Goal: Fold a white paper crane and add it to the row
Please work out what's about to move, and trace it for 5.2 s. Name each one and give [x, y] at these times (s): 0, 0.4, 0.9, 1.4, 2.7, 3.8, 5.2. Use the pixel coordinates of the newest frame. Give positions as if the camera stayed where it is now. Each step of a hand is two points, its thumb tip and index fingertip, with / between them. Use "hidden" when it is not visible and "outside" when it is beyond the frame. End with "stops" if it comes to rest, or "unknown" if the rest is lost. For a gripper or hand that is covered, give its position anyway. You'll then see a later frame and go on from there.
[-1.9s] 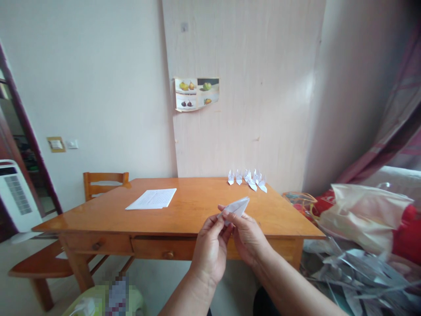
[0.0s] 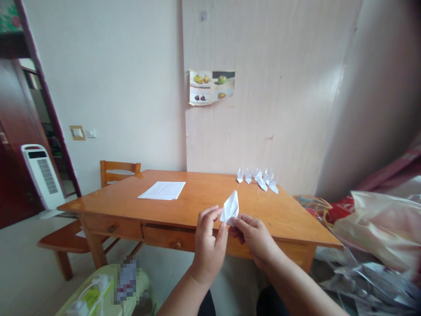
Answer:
white paper crane: [230, 209] [229, 211] [228, 212] [230, 214] [238, 216] [229, 214] [228, 210]
left hand: [223, 224]/[223, 212] [223, 217]/[230, 225] [224, 219]/[226, 228] [227, 219]/[227, 226] [234, 221]/[239, 226] [226, 221]/[226, 227] [230, 223]/[228, 235]
right hand: [231, 218]/[232, 229] [231, 220]/[232, 233] [230, 222]/[232, 234] [235, 215]/[236, 227] [233, 217]/[230, 216] [244, 210]/[237, 220] [234, 225]/[236, 239]

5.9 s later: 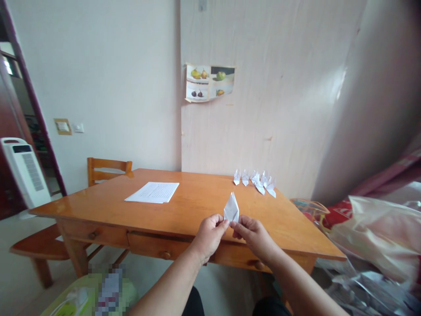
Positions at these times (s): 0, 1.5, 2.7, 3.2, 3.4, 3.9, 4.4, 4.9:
white paper crane: [232, 209] [232, 196] [234, 197] [234, 203] [233, 205] [233, 209] stops
left hand: [232, 221]/[228, 229] [231, 204]/[229, 207] [230, 201]/[232, 201] [232, 200]/[231, 200] [231, 202]/[232, 200] [230, 206]/[230, 198] [230, 207]/[229, 200] [232, 212]/[230, 204]
right hand: [232, 223]/[235, 233] [235, 202]/[238, 206] [236, 204]/[238, 205] [238, 206]/[240, 207] [240, 207]/[240, 208] [240, 207]/[237, 199] [237, 205]/[236, 202] [235, 211]/[240, 210]

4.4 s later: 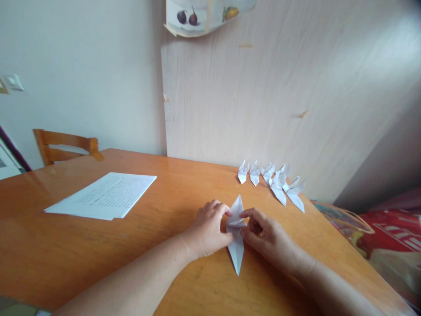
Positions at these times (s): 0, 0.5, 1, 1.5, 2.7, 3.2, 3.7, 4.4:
white paper crane: [236, 231] [235, 233] [235, 232] [236, 231] [238, 223] [237, 221] [236, 225] [241, 226]
left hand: [232, 235]/[231, 220] [234, 244]/[231, 223] [224, 230]/[230, 215] [216, 214]/[221, 205] [237, 226]/[240, 214] [236, 223]/[237, 212] [235, 225]/[239, 221] [236, 221]/[239, 222]
right hand: [245, 233]/[243, 224] [239, 243]/[248, 240] [246, 237]/[243, 223] [254, 228]/[250, 224] [248, 220]/[244, 224] [242, 227]/[238, 219] [243, 225]/[239, 223] [245, 228]/[240, 223]

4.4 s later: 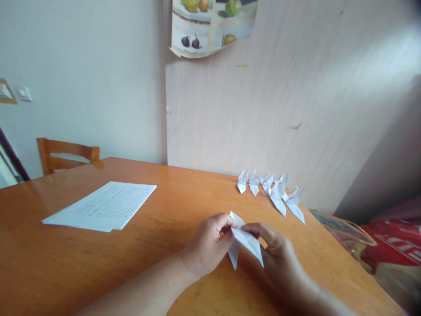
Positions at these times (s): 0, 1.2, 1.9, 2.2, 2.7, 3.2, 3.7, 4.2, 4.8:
white paper crane: [241, 238] [239, 240] [236, 244] [237, 245] [235, 232] [238, 228] [240, 219] [248, 232] [233, 217]
left hand: [236, 233]/[240, 234] [241, 232]/[238, 232] [238, 236]/[234, 234] [236, 240]/[236, 234] [233, 234]/[231, 227] [233, 235]/[234, 232] [243, 233]/[243, 227] [250, 239]/[248, 242] [236, 229]/[238, 230]
right hand: [246, 240]/[240, 235] [246, 235]/[244, 239] [242, 236]/[241, 237] [243, 237]/[242, 238] [245, 239]/[243, 235] [245, 239]/[238, 235] [245, 233]/[241, 233] [256, 224]/[255, 222] [249, 233]/[242, 227]

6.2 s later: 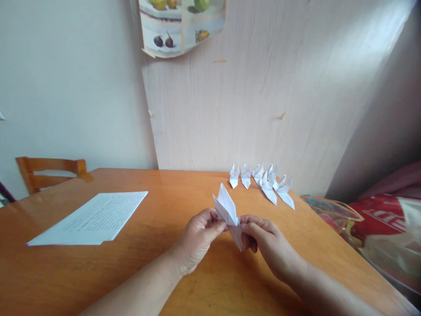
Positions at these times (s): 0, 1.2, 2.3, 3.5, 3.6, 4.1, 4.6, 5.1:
white paper crane: [228, 215] [230, 222] [229, 227] [231, 228] [231, 228] [233, 226] [233, 235] [231, 245]
left hand: [228, 222]/[228, 222] [227, 227]/[225, 233] [223, 221]/[222, 230] [231, 228]/[227, 234] [231, 228]/[229, 233] [232, 228]/[233, 221] [226, 218]/[232, 217] [215, 217]/[220, 215]
right hand: [240, 227]/[236, 237] [237, 225]/[243, 220] [239, 235]/[229, 232] [233, 227]/[231, 231] [233, 225]/[233, 233] [239, 221]/[241, 229] [238, 227]/[236, 229] [245, 231]/[239, 225]

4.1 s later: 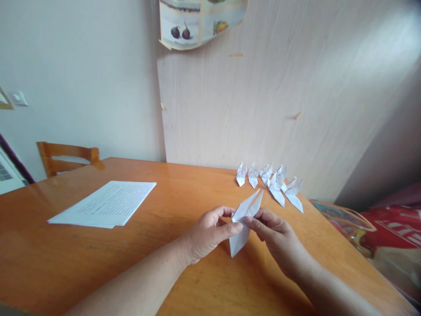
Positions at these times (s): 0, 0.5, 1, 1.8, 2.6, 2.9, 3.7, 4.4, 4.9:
white paper crane: [242, 222] [240, 231] [237, 241] [237, 242] [235, 237] [234, 233] [236, 235] stops
left hand: [241, 223]/[241, 217] [235, 213]/[240, 214] [223, 212]/[227, 211] [225, 223]/[228, 217] [234, 229]/[233, 229] [233, 225]/[232, 224] [233, 224]/[232, 219] [218, 209]/[217, 206] [219, 212]/[221, 211]
right hand: [248, 218]/[249, 226] [246, 224]/[243, 226] [251, 228]/[245, 222] [273, 202]/[273, 206] [271, 203]/[270, 206] [270, 203]/[269, 206] [271, 203]/[269, 206] [259, 209]/[258, 212] [243, 225]/[243, 226]

